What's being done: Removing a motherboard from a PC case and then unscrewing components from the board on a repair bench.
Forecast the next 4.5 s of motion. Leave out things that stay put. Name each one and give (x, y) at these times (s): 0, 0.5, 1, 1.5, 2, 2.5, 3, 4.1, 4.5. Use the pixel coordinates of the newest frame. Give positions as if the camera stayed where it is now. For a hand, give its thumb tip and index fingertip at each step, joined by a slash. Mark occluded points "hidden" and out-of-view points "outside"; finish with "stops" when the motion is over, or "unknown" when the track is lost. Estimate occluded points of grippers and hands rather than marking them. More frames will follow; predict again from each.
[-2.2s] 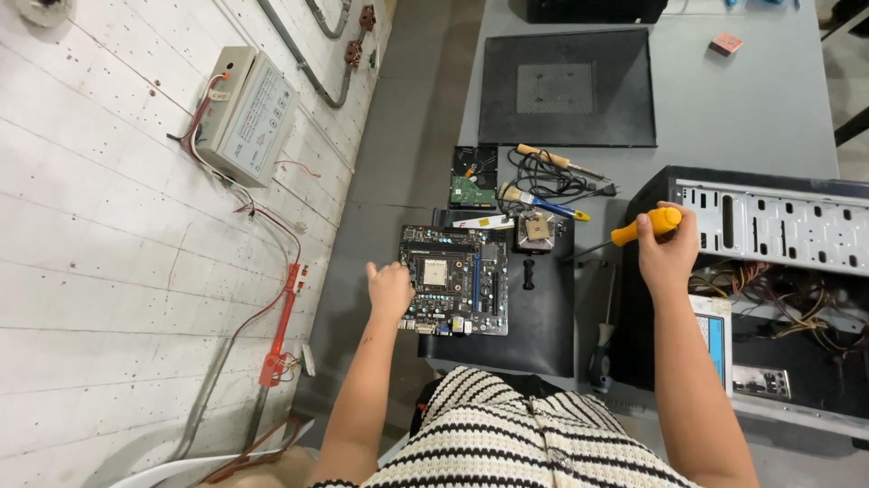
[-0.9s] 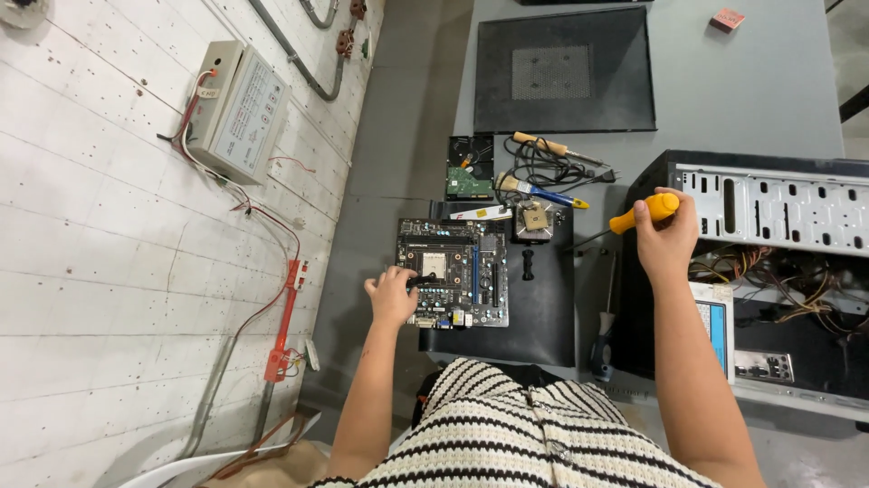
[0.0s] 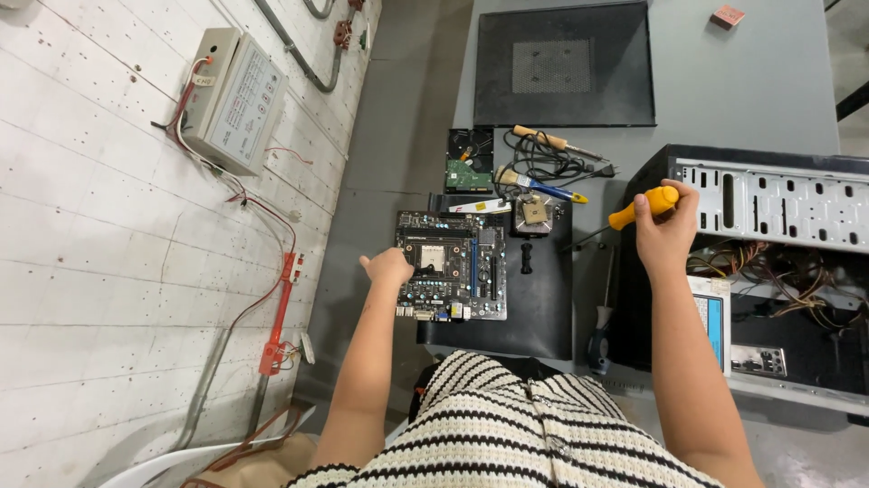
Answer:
yellow-handled screwdriver: (626, 216) (589, 207) (429, 250) (418, 253) (396, 244) (406, 245) (406, 246) stops
black plastic cooler bracket: (428, 275) (428, 275) (428, 275) (428, 275) (428, 275) (428, 275) (428, 275) (428, 275) (409, 270)
left hand: (408, 269)/(403, 270) (388, 260)/(389, 265) (403, 269)/(395, 272) (405, 270)/(398, 271) (406, 268)/(403, 270) (402, 270)/(399, 273) stops
right hand: (641, 196)/(668, 185) (608, 194)/(633, 181) (435, 245)/(446, 220) (422, 251)/(431, 227) (404, 247)/(386, 228) (419, 246)/(406, 223) (418, 247)/(408, 223) (410, 246)/(384, 228) (390, 258)/(405, 232)

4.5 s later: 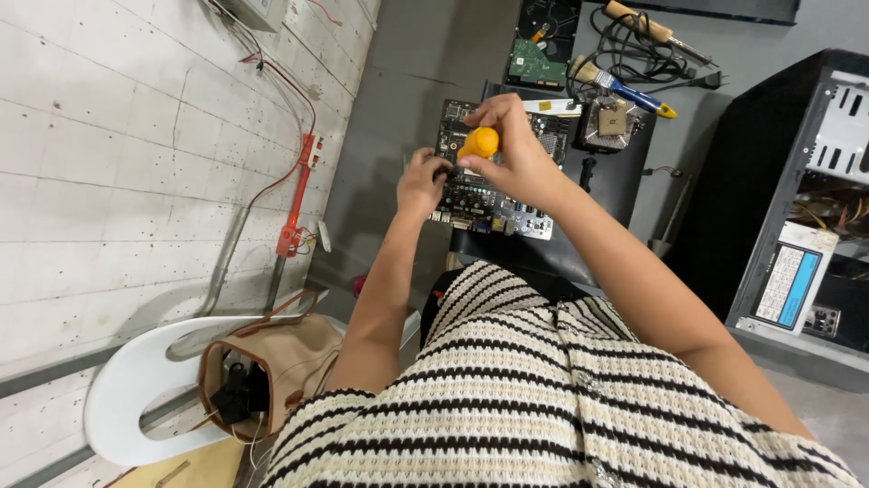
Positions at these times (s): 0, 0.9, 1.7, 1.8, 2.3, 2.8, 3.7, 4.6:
yellow-handled screwdriver: (474, 146) (478, 134) (472, 132) (475, 135) (477, 128) (479, 133) (691, 116) (714, 118)
right hand: (460, 157)/(484, 125) (459, 137)/(484, 101) (481, 137)/(476, 90) (475, 138)/(480, 89) (466, 133)/(478, 88) (466, 135)/(480, 77) (731, 78)/(746, 69) (799, 98)/(787, 100)

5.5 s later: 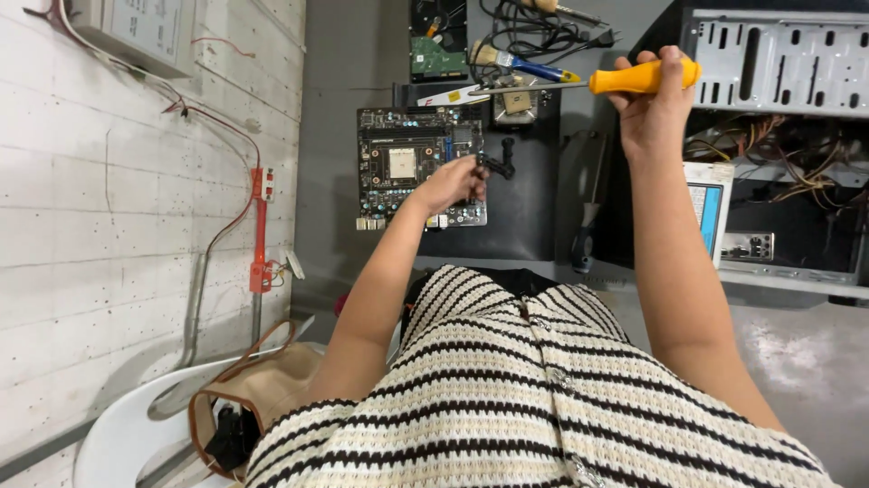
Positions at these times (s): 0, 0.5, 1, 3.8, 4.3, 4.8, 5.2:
yellow-handled screwdriver: (607, 83) (620, 77) (706, 43) hidden hidden (697, 92) (684, 78)
black plastic cooler bracket: (496, 167) (532, 185) (532, 185) (532, 185) (532, 185) (528, 192) (504, 172)
left hand: (477, 160)/(486, 177) (522, 147)/(515, 142) (544, 79)/(549, 80) (363, 185)/(361, 193) (423, 235)/(438, 208) (512, 213)/(514, 184) (506, 182)/(499, 167)
right hand: (672, 52)/(663, 53) (692, 47)/(688, 50) (783, 27)/(779, 36) unknown

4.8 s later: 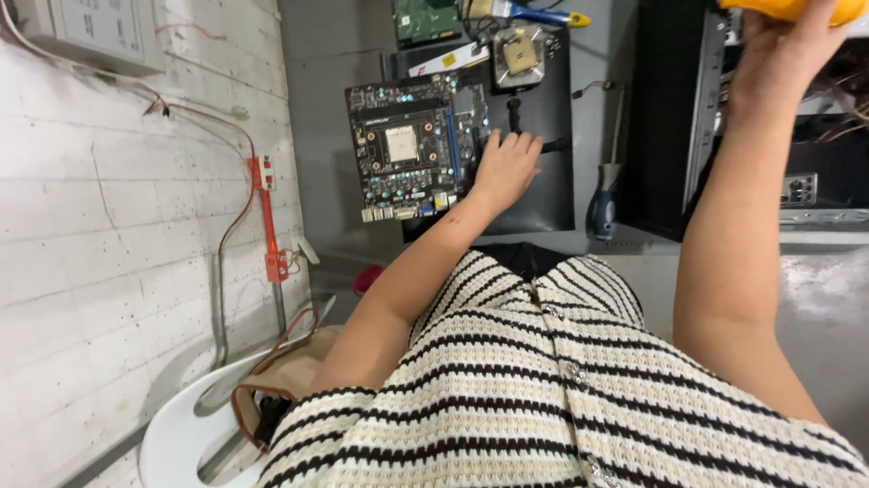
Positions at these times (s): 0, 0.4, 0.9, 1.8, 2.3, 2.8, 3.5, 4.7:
yellow-handled screwdriver: (754, 3) outside outside (680, 27) (686, 27) (683, 29) (682, 39) (699, 42)
black plastic cooler bracket: (551, 145) (523, 127) (515, 117) stops
white RAM stick: (448, 61) (448, 61) (448, 61) (449, 60) (431, 51) (416, 59) stops
left hand: (536, 171)/(537, 139) (528, 137)/(518, 122) (496, 111)/(490, 98) (435, 71)/(420, 69) (411, 50)/(394, 42) (374, 56)/(349, 28) (348, 147)/(348, 151) (361, 130)/(355, 134)
right hand: outside outside outside (686, 16)/outside (692, 13)/outside (697, 15)/outside (710, 7)/outside (745, 1)/(758, 10)

